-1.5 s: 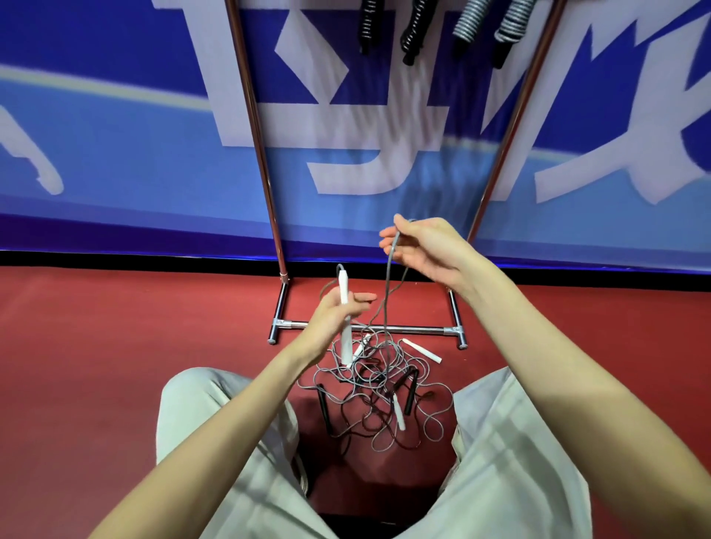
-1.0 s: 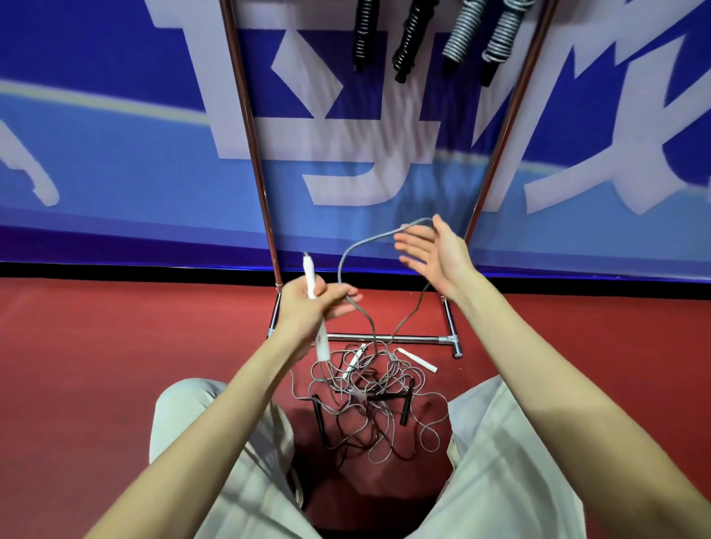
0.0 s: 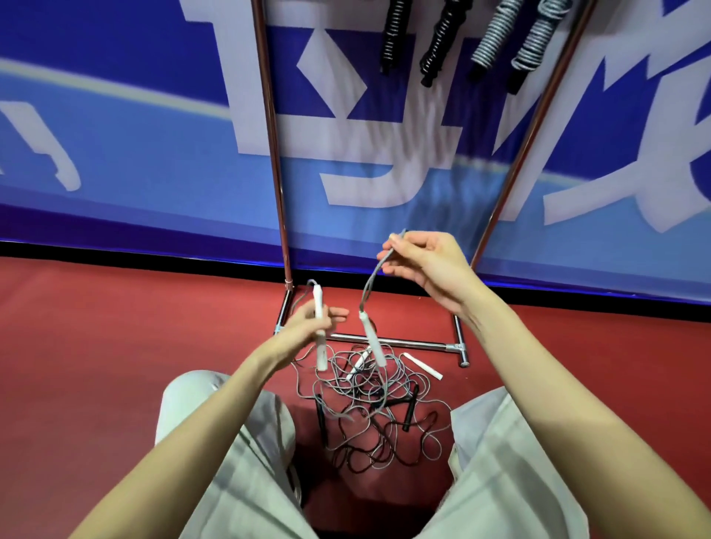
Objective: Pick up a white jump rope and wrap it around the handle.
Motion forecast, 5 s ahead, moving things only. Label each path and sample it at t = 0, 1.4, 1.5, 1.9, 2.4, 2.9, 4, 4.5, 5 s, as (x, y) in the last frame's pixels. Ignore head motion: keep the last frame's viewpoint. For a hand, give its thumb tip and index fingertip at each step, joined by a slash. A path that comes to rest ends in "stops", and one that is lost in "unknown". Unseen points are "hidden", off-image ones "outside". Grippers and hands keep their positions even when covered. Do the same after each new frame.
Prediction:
white jump rope with gray cord: (321, 328) (359, 298) (358, 299) (363, 301) (375, 287) (355, 233) (341, 275) (353, 287) (368, 330)
left hand: (339, 323)/(336, 317) (372, 277)/(382, 279) (372, 276)/(379, 283) (377, 282)/(381, 302) (377, 287)/(379, 303) (354, 233)/(357, 250) (351, 293)/(351, 295) (365, 285)/(358, 305) (384, 355)/(368, 347)
right hand: (390, 238)/(384, 251) (380, 272)/(380, 277) (380, 274)/(382, 281) (384, 273)/(391, 275) (398, 265)/(407, 270) (383, 268)/(376, 289) (360, 296)/(363, 309) (369, 293)/(366, 295) (364, 317)/(361, 318)

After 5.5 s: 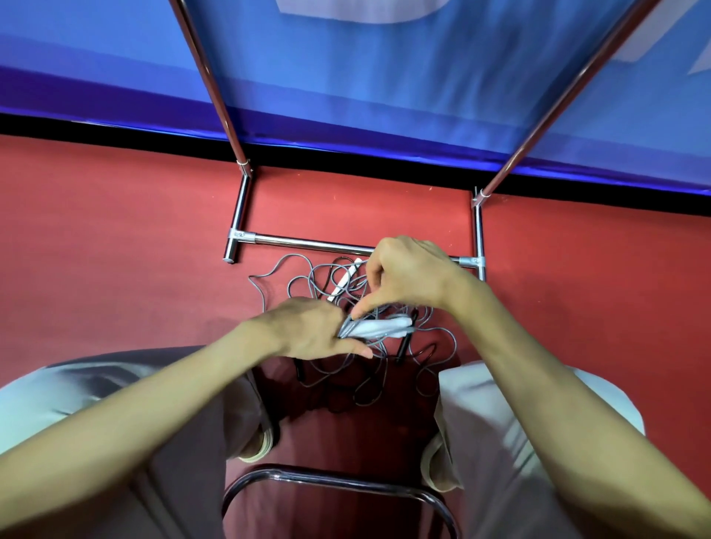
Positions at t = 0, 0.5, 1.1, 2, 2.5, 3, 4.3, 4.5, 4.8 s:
white jump rope with gray cord: (361, 329) (386, 257) (287, 174) (347, 244) (365, 323) (370, 327) (361, 275) (354, 299) (359, 315)
left hand: (369, 350)/(320, 332) (392, 284)/(358, 300) (271, 153)/(274, 190) (342, 242)/(327, 260) (359, 319)/(333, 322) (366, 323)/(339, 337) (358, 276)/(354, 283) (360, 316)/(351, 295) (364, 322)/(348, 308)
right hand: (349, 315)/(382, 294) (380, 237)/(385, 250) (339, 227)/(327, 244) (355, 260)/(343, 279) (354, 316)/(365, 309) (372, 283)/(404, 292) (357, 263)/(370, 292) (359, 277)/(374, 299) (357, 293)/(379, 309)

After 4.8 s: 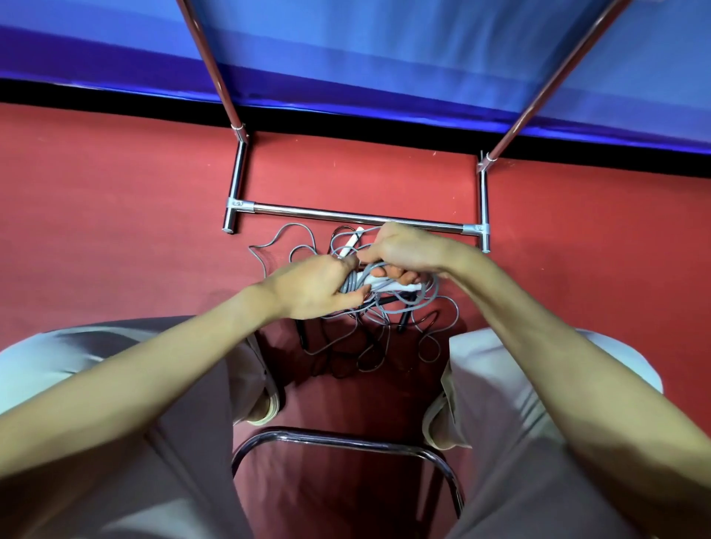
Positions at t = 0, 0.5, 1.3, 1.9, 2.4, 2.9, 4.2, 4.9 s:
white jump rope with gray cord: (362, 279) (373, 293) (323, 174) (361, 247) (378, 297) (407, 260) (374, 201) (381, 192)
left hand: (368, 286)/(351, 273) (374, 291)/(353, 291) (298, 174)/(298, 187) (355, 247)/(337, 248) (379, 301)/(368, 278) (400, 238)/(389, 265) (377, 201)/(355, 196) (388, 183)/(361, 172)
right hand: (360, 256)/(383, 272) (389, 236)/(397, 247) (374, 227)/(388, 227) (374, 216)/(388, 237) (393, 244)/(430, 236) (423, 213)/(446, 235) (375, 172)/(388, 216) (387, 170)/(392, 203)

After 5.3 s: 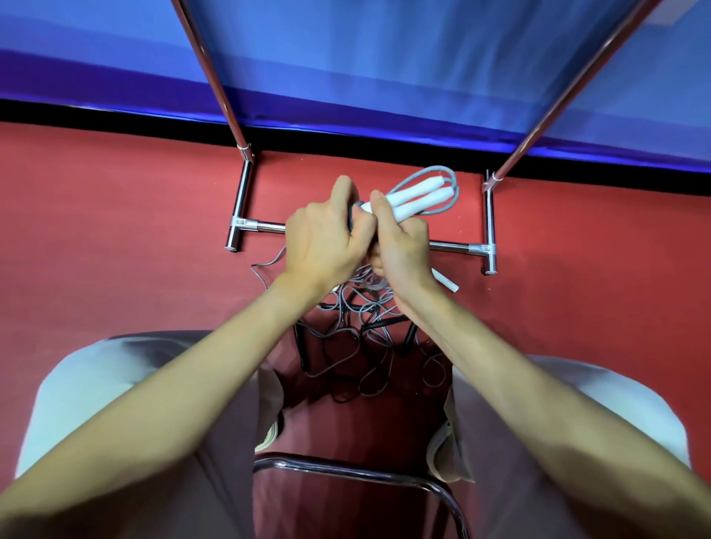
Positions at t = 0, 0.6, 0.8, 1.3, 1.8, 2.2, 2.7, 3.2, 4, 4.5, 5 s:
white jump rope with gray cord: (372, 213) (376, 218) (376, 214) (336, 184) (367, 203) (364, 228) (370, 211) (358, 209) (369, 230) (353, 238) (342, 230)
left hand: (362, 201)/(351, 202) (370, 191)/(383, 261) (369, 169)/(373, 248) (318, 174)/(333, 199) (365, 182)/(341, 237) (359, 210)/(333, 240) (394, 232)/(340, 209) (347, 170)/(346, 221) (367, 233)/(368, 213) (356, 197)/(354, 253) (347, 218)/(347, 264)
right hand: (372, 197)/(365, 229) (374, 193)/(350, 194) (374, 187)/(364, 223) (371, 213)/(371, 237) (384, 223)/(373, 251) (366, 223)/(370, 256) (375, 198)/(388, 228) (363, 192)/(365, 251) (381, 223)/(378, 254) (356, 228)/(367, 252) (349, 217)/(365, 254)

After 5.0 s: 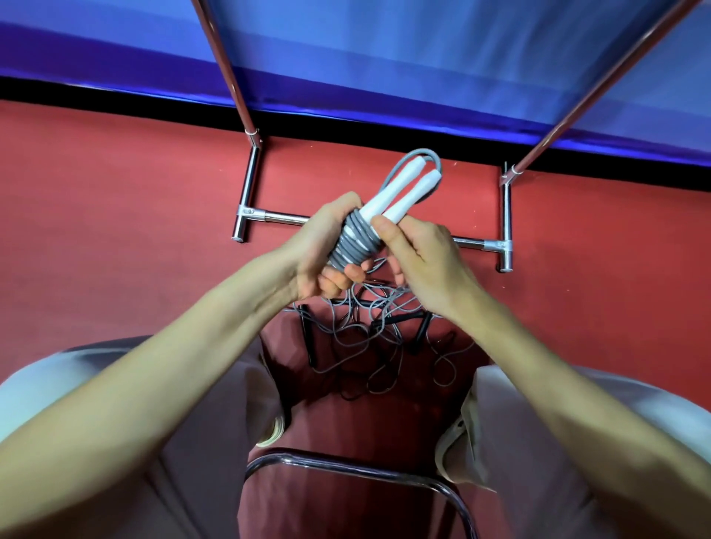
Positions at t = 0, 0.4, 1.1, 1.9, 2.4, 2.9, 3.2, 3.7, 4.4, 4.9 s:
white jump rope with gray cord: (366, 228) (316, 187) (380, 215) (398, 237) (381, 220) (370, 220) (372, 225) (385, 234) (405, 229) (367, 210)
left hand: (370, 214)/(372, 266) (305, 165)/(327, 201) (379, 222)/(363, 213) (371, 261)/(398, 226) (408, 228)/(392, 209) (388, 225)/(351, 218) (384, 211)/(352, 227) (393, 247)/(376, 218) (388, 193)/(408, 252) (360, 184)/(363, 212)
right hand: (374, 214)/(390, 254) (391, 233)/(396, 257) (418, 223)/(405, 242) (409, 217)/(431, 233) (393, 202)/(402, 243) (390, 211)/(391, 266) (406, 246)/(396, 267) (403, 232)/(396, 253) (415, 189)/(432, 224) (421, 174)/(386, 236)

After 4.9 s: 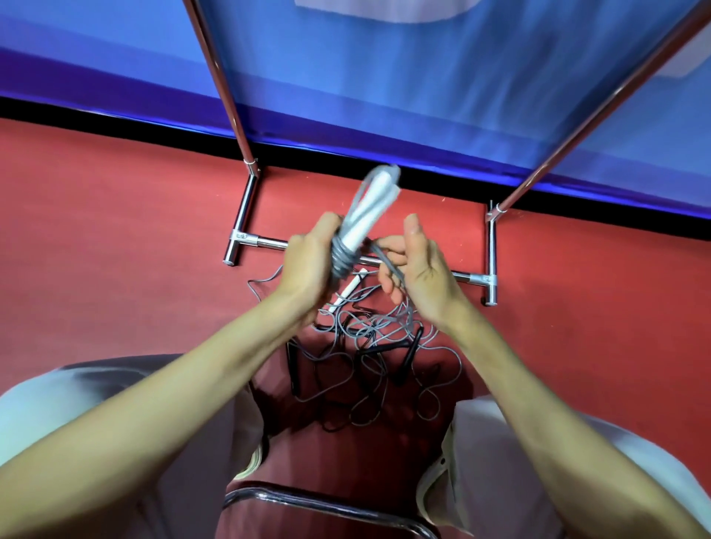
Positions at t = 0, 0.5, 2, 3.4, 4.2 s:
white jump rope with gray cord: (349, 244) (330, 243) (355, 273) (371, 261) (365, 271)
left hand: (343, 220)/(345, 246) (311, 213)/(312, 260) (343, 220)/(354, 277) (370, 262)/(345, 263) (373, 226)/(392, 287)
right hand: (398, 214)/(367, 269) (344, 264)/(345, 290) (366, 253)/(391, 286) (384, 220)/(391, 264) (369, 235)/(367, 262)

